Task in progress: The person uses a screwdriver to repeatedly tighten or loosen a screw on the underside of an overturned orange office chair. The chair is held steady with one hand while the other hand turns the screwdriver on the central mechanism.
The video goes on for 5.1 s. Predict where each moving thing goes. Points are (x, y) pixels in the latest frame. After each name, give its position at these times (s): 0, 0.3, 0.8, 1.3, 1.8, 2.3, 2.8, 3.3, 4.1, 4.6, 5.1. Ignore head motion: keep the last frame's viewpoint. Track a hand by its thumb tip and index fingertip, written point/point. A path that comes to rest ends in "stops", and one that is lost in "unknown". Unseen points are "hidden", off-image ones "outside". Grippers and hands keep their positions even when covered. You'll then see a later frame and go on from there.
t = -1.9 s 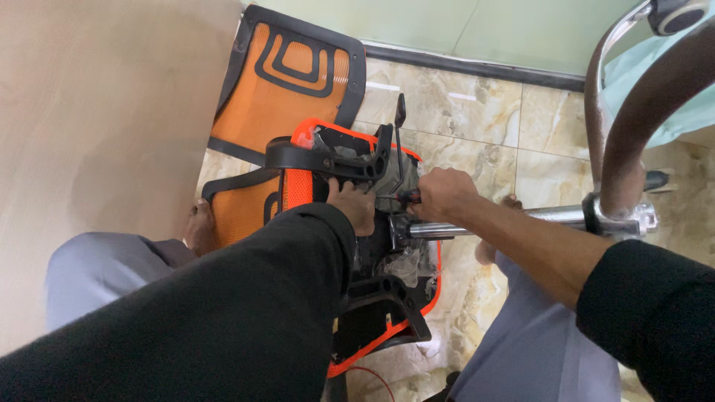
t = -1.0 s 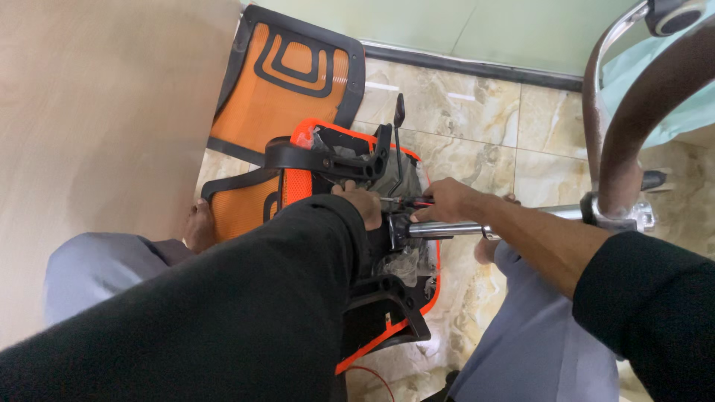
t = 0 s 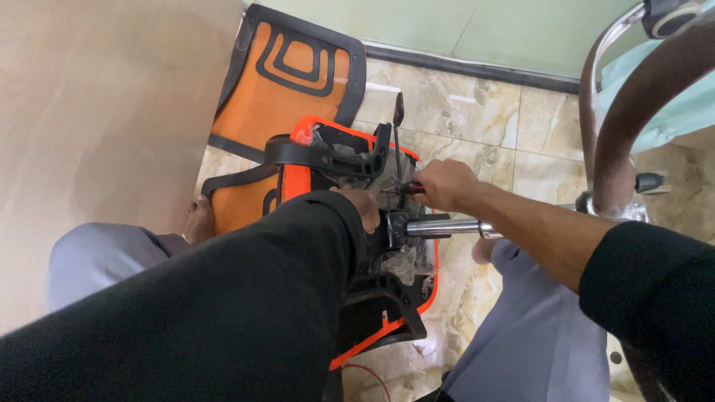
red and black screwdriver: (410, 189) (418, 184) (419, 192) (432, 193) (437, 191) (441, 184) (418, 188) (420, 188) (421, 185) (429, 184) (420, 184)
left hand: (369, 232)/(373, 193) (367, 231)/(375, 189) (380, 218)/(386, 200) (411, 201)/(415, 192) (423, 189)/(419, 182) (425, 195)/(422, 186) (367, 203)/(370, 193) (366, 208)/(381, 189) (372, 203)/(380, 182) (413, 186)/(414, 176) (409, 190)/(403, 182)
right hand: (415, 203)/(424, 194) (429, 158)/(427, 179) (419, 202)/(420, 192) (436, 175)/(433, 198) (434, 186)/(438, 182) (439, 196)/(433, 182) (433, 188)/(429, 180) (430, 186)/(431, 181) (440, 166)/(435, 175) (435, 169)/(431, 170) (435, 188)/(432, 176)

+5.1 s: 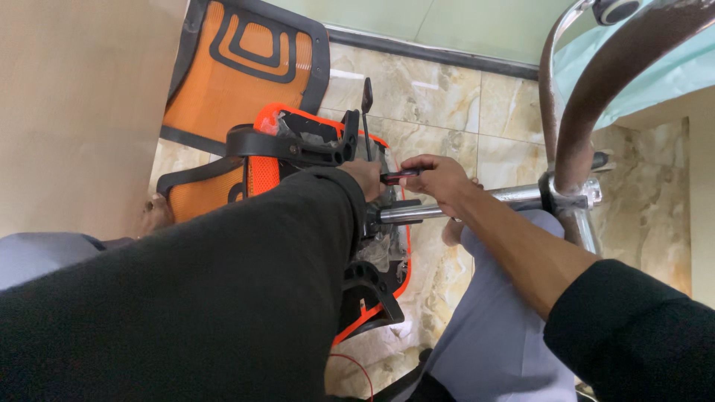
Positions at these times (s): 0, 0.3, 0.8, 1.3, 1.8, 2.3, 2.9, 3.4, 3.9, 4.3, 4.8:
red and black screwdriver: (392, 176) (394, 177) (392, 179) (397, 171) (408, 180) (402, 177) (398, 179) (398, 182) (396, 172) stops
left hand: (381, 183)/(375, 176) (373, 178)/(375, 172) (373, 180)/(374, 171) (375, 181)/(377, 172) (386, 185)/(390, 171) (389, 174)/(391, 167) (379, 175)/(381, 172) (377, 178)/(379, 175) (379, 168)/(379, 160) (378, 180)/(379, 169) (376, 182)/(378, 173)
right hand: (407, 180)/(404, 168) (413, 156)/(405, 178) (407, 158)/(402, 176) (407, 148)/(404, 172) (415, 156)/(407, 169) (408, 165)/(406, 168) (414, 164)/(411, 175) (419, 164)/(415, 177) (406, 160)/(404, 164) (404, 176)/(404, 168) (409, 181)/(404, 171)

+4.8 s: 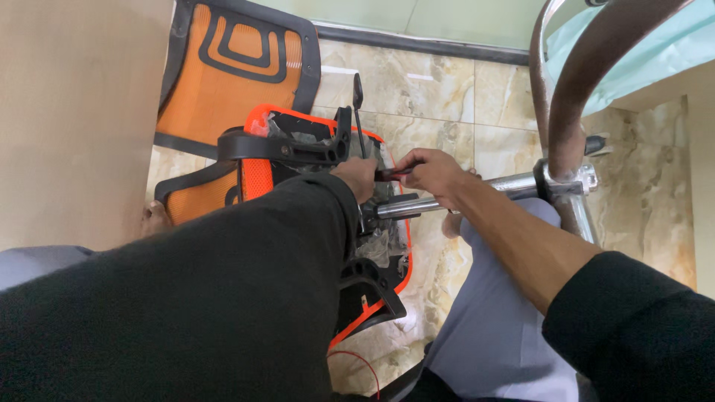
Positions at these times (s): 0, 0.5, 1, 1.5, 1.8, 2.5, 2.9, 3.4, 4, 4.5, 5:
left hand: (368, 180)/(370, 171) (374, 180)/(374, 171) (372, 178)/(377, 172) (382, 171)/(385, 168) (381, 169)/(384, 167) (378, 170)/(385, 167) (375, 176)/(379, 174) (374, 173)/(379, 173) (366, 177)/(375, 167) (369, 175)/(373, 168) (371, 183)/(370, 168)
right hand: (402, 177)/(395, 168) (405, 175)/(396, 168) (399, 167)/(399, 170) (403, 161)/(406, 157) (403, 152)/(401, 170) (404, 162)/(405, 162) (402, 172)/(401, 164) (405, 173)/(403, 161) (405, 157)/(403, 162) (405, 157)/(403, 158) (406, 159)/(403, 167)

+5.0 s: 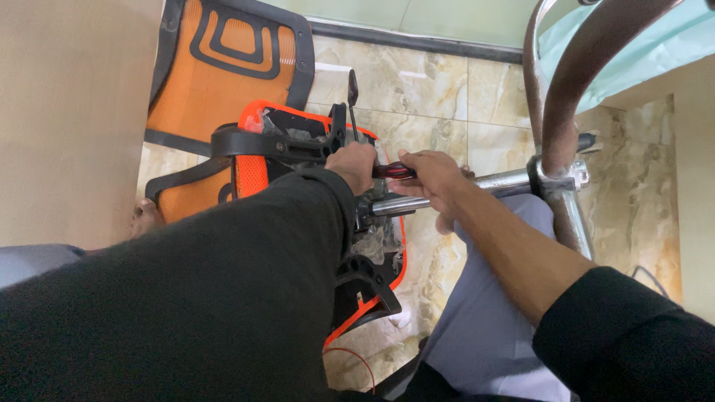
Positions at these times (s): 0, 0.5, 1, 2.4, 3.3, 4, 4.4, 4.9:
right hand: (402, 156)/(399, 164) (399, 172)/(396, 166) (395, 176)/(398, 165) (396, 168)/(393, 161) (400, 169)/(396, 154) (403, 154)/(400, 155) (398, 167)/(397, 160) (406, 150)/(402, 161)

